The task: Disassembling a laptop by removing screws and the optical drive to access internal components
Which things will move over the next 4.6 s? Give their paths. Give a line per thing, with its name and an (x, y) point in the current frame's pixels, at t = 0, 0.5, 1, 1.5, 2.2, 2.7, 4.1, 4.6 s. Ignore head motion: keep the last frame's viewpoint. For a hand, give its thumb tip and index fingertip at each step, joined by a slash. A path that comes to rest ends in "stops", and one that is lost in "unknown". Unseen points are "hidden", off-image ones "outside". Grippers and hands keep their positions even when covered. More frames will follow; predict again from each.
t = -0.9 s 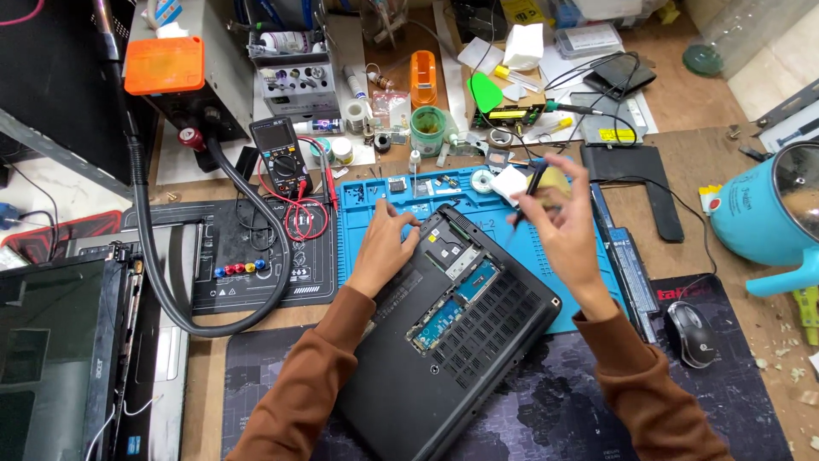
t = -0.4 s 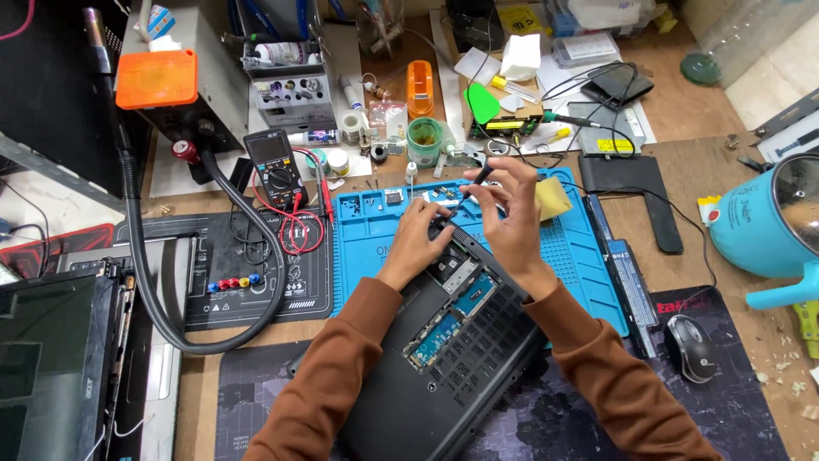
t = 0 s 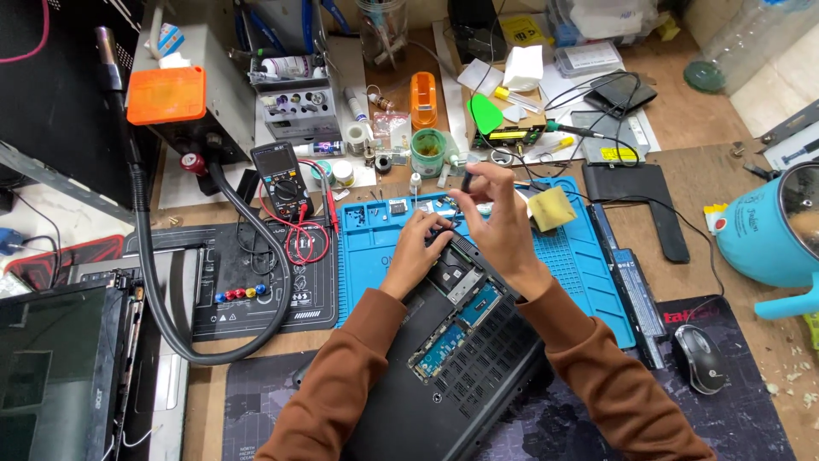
dark-handled precision screwdriver: (462, 196) (464, 192) (462, 196) (459, 196) (461, 195) (461, 198) (465, 199) (484, 192)
right hand: (456, 194)/(473, 167) (466, 175)/(477, 157) (449, 187)/(472, 169) (460, 178)/(470, 163) (456, 186)/(481, 168) (462, 185)/(471, 170) (469, 190)/(481, 165) (499, 184)/(521, 164)

